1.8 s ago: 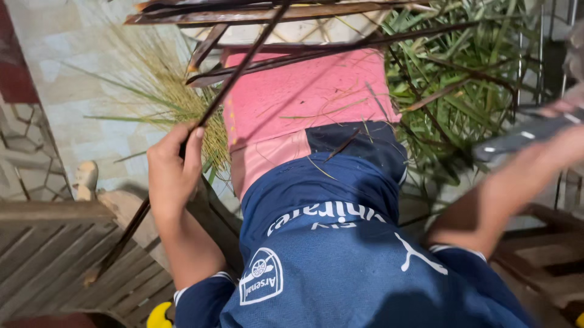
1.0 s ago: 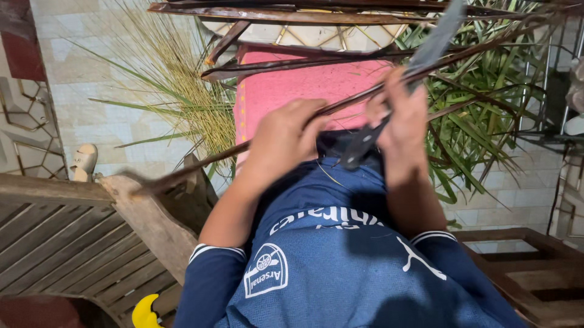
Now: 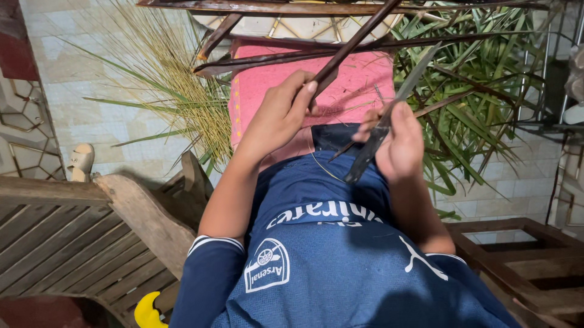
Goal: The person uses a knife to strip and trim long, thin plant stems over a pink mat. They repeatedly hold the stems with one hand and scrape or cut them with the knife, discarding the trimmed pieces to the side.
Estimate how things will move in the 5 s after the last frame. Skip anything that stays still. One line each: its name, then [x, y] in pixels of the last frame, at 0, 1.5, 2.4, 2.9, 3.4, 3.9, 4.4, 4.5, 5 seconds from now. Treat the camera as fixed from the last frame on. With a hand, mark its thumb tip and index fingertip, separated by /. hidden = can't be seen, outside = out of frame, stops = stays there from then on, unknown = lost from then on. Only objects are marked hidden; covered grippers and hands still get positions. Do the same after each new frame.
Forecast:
black-handled knife: [391, 114] [362, 123] [370, 115] [388, 103] [398, 93] [434, 90] [419, 95] [401, 111] [361, 127]
long thin brown plant stem: [342, 55] [383, 79] [380, 78] [363, 84] [352, 91] [345, 88] [373, 87] [378, 89] [365, 94]
left hand: [313, 88]/[325, 84] [335, 110]/[343, 97] [324, 98]/[333, 85] [319, 110]/[319, 96] [327, 108]/[322, 93] [265, 113]/[267, 109] [321, 130]/[323, 104] [317, 123]/[323, 108] [330, 117]/[336, 107]
right hand: [400, 104]/[381, 107] [364, 116]/[357, 99] [363, 109]/[367, 99] [385, 98]/[388, 77] [395, 99]/[408, 75] [433, 85]/[446, 49] [422, 85]/[412, 58] [405, 101]/[389, 77] [362, 119]/[354, 87]

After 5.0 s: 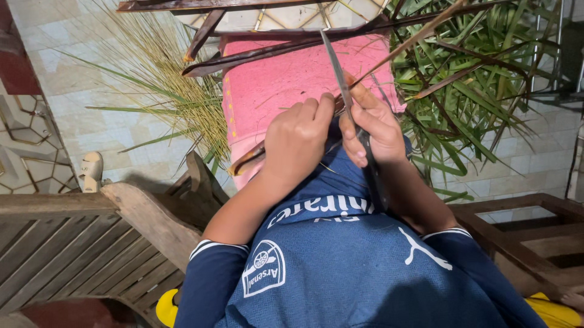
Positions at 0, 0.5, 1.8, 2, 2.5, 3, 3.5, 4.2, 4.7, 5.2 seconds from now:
black-handled knife: [354, 118] [363, 124] [348, 126] [364, 113] [349, 122] [366, 111] [383, 95] [367, 98] [377, 94] [372, 97]
long thin brown plant stem: [356, 84] [369, 83] [345, 95] [348, 91] [343, 82] [335, 100] [330, 104] [307, 108] [305, 106] [300, 110]
left hand: [321, 111]/[326, 100] [322, 103]/[330, 82] [337, 111]/[340, 131] [339, 113]/[343, 130] [341, 107]/[339, 125] [332, 120]/[323, 144] [310, 130]/[315, 121] [280, 124]/[287, 120] [288, 119]/[295, 116] [301, 116]/[308, 110]
right hand: [355, 111]/[344, 77] [364, 111]/[352, 85] [353, 125]/[344, 97] [366, 111]/[358, 85] [351, 118]/[344, 91] [363, 101]/[352, 72] [383, 80]/[378, 61] [369, 88]/[368, 71] [377, 86]/[378, 64] [372, 91]/[365, 75]

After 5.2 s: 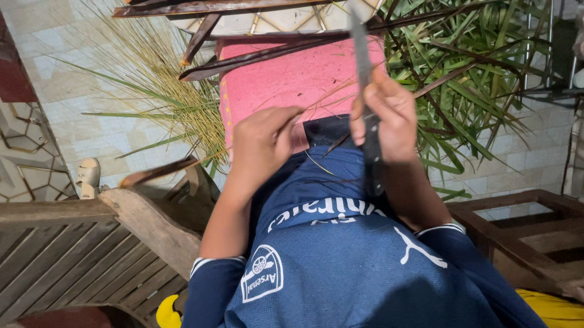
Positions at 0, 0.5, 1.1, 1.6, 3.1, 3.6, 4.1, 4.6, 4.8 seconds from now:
black-handled knife: [368, 98] [377, 95] [353, 110] [360, 106] [388, 103] [525, 86] [515, 91] [360, 113] [338, 133]
long thin brown plant stem: [297, 112] [279, 119] [301, 104] [264, 118] [314, 106] [353, 92] [333, 96] [310, 67] [328, 98]
left hand: [297, 118]/[304, 113] [271, 127]/[281, 123] [292, 120]/[292, 102] [259, 124]/[267, 121] [302, 128]/[303, 108] [235, 131]/[236, 126] [277, 116]/[273, 110] [299, 95]/[305, 116] [315, 114]/[315, 149]
right hand: [367, 92]/[361, 77] [378, 87]/[376, 66] [354, 101]/[356, 77] [362, 96]/[364, 74] [389, 73]/[381, 89] [574, 49]/[543, 57] [582, 58]/[525, 73] [366, 99]/[351, 76] [330, 123]/[311, 89]

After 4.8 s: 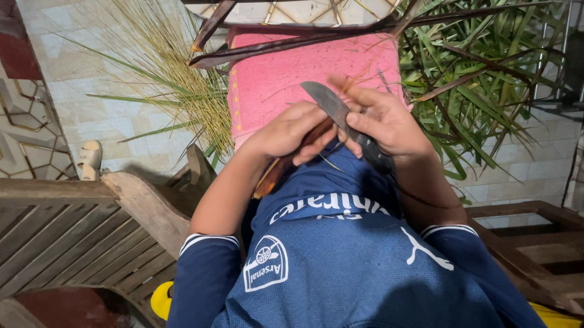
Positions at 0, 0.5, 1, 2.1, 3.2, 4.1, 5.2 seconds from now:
black-handled knife: [351, 128] [370, 101] [349, 120] [446, 82] [369, 96] [356, 137] [419, 96]
long thin brown plant stem: [345, 91] [352, 95] [357, 89] [351, 97] [310, 89] [343, 95] [337, 142]
left hand: [330, 107]/[327, 143] [329, 122]/[334, 147] [328, 116]/[321, 140] [264, 150]/[242, 172] [280, 93]/[298, 105] [331, 120]/[333, 131] [324, 150]/[340, 154]
right hand: [345, 117]/[328, 81] [373, 99]/[374, 72] [349, 117]/[347, 94] [458, 54]/[453, 27] [373, 94]/[371, 91] [352, 141]/[339, 96] [413, 83]/[406, 78]

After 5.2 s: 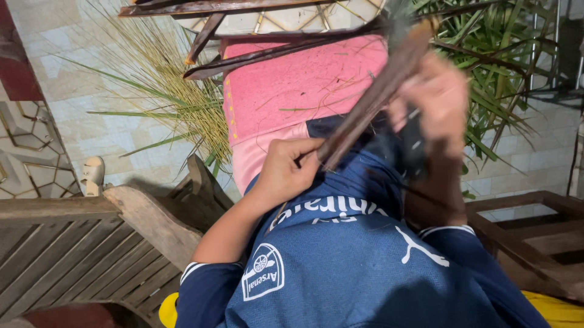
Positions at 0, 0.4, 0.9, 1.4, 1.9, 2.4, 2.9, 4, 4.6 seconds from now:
black-handled knife: [406, 96] [484, 89] [409, 91] [397, 102] [354, 145] [380, 115] [364, 131] [433, 84] [373, 142]
long thin brown plant stem: [328, 146] [331, 141] [345, 108] [333, 121] [341, 112] [341, 127] [341, 122] [352, 126] [332, 109]
left hand: [316, 154]/[333, 157] [321, 157]/[329, 154] [342, 120]/[350, 109] [333, 136]/[337, 130] [335, 131]/[339, 138] [332, 146]/[338, 142] [337, 136]/[344, 125] [324, 164]/[326, 167] [325, 133]/[333, 124]
right hand: [399, 83]/[392, 79] [549, 65]/[479, 77] [410, 95]/[405, 70] [399, 88]/[381, 98] [349, 150]/[327, 103] [378, 116]/[375, 79] [361, 133]/[355, 96] [429, 76]/[426, 43] [369, 147]/[348, 101]

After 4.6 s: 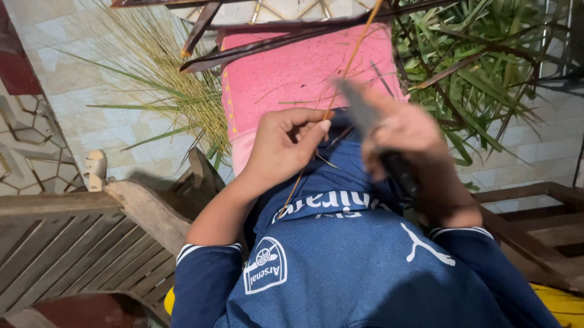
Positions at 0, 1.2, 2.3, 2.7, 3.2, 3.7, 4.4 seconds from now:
black-handled knife: [376, 135] [353, 138] [383, 102] [345, 145] [369, 110] [380, 92] [522, 43]
long thin brown plant stem: [334, 100] [344, 105] [349, 110] [337, 109] [341, 116] [344, 112] [311, 150]
left hand: [326, 125]/[335, 117] [327, 135]/[336, 136] [326, 145]/[337, 142] [321, 139]/[332, 147] [317, 151]/[327, 158] [318, 153]/[326, 166] [304, 155]/[317, 156]
right hand: [372, 140]/[351, 92] [353, 139]/[340, 104] [385, 107]/[382, 77] [346, 147]/[333, 115] [370, 117]/[365, 81] [381, 99]/[375, 64] [578, 2]/[547, 2]

